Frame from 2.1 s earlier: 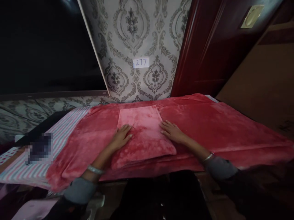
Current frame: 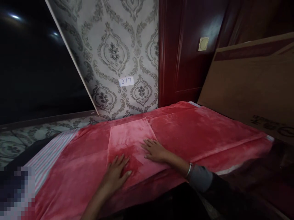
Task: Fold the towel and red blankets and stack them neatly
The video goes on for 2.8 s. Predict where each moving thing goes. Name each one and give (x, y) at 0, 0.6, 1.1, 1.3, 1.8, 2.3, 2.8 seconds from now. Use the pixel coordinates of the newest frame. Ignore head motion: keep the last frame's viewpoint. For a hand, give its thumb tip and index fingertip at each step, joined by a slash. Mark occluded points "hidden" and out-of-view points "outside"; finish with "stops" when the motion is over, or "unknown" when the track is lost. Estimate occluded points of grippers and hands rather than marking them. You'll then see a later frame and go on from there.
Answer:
left hand: (128, 167)/(128, 157) (131, 142)/(129, 135) (127, 133)/(124, 128) (127, 133)/(125, 128) (128, 133)/(125, 128) (130, 132)/(127, 127) (144, 145)/(144, 136)
right hand: (145, 156)/(141, 145) (143, 142)/(142, 133) (136, 131)/(137, 124) (137, 130)/(140, 124) (144, 137)/(144, 128) (157, 144)/(156, 135) (160, 155)/(156, 147)

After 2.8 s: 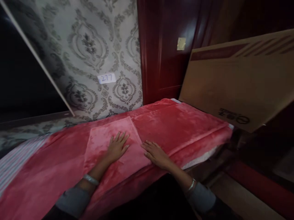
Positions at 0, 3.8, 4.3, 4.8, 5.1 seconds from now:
folded pink-red plush blanket: (114, 150) hidden (86, 165) (89, 163) (89, 163)

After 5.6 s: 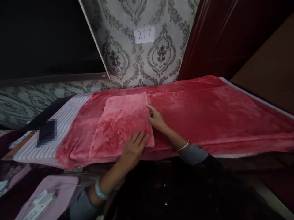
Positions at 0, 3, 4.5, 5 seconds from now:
red plush towel: (202, 115) (198, 108) (192, 114) (189, 113)
left hand: (140, 145)/(148, 135) (182, 98)/(184, 99) (160, 94)/(158, 92) (159, 98)/(157, 93)
right hand: (148, 118)/(145, 107) (259, 94)/(257, 99) (180, 142)/(168, 129) (174, 140)/(165, 129)

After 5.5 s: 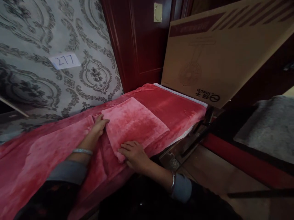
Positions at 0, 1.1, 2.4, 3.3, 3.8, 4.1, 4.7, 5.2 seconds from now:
red plush towel: (133, 125) (134, 127) (135, 128) (135, 130) (135, 128) (133, 129) (129, 132) (129, 132)
left hand: (110, 120)/(105, 113) (120, 149)/(118, 135) (120, 160)/(125, 151) (108, 114)/(105, 111) (107, 111)/(105, 113) unknown
right hand: (124, 158)/(117, 152) (140, 150)/(135, 144) (129, 161)/(122, 155) (120, 163)/(112, 147) (122, 162)/(112, 147) (123, 111)/(119, 105) (127, 110)/(128, 107) (127, 110)/(128, 106)

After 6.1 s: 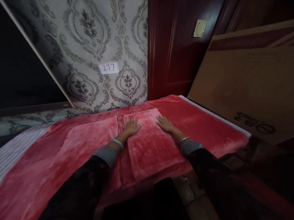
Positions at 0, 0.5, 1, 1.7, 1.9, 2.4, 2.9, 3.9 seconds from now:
left hand: (142, 125)/(137, 120) (147, 142)/(144, 130) (152, 167)/(153, 151) (148, 181)/(147, 162) (120, 178)/(121, 160) (120, 181)/(118, 164) (119, 178)/(118, 164) (124, 180)/(122, 160)
right hand: (156, 122)/(157, 118) (161, 137)/(160, 128) (160, 143)/(160, 134) (157, 156)/(155, 145) (153, 152)/(151, 141) (134, 159)/(132, 146) (121, 142)/(118, 138) (117, 137)/(114, 132)

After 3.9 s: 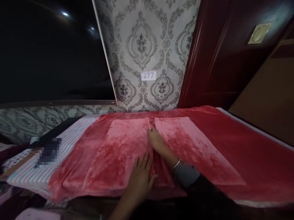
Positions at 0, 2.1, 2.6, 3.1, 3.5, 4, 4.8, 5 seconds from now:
folded pink-red plush blanket: (123, 149) (123, 152) (126, 152) (188, 142) (187, 142) (187, 142) (191, 142) (191, 140)
left hand: (155, 175)/(153, 156) (108, 139)/(109, 138) (117, 128)/(120, 121) (152, 139)/(152, 135) (164, 140)/(162, 140) (167, 146)/(166, 142) (171, 153)/(164, 142) (170, 161)/(160, 146)
right hand: (149, 134)/(146, 129) (129, 132)/(133, 126) (121, 125)/(123, 125) unknown

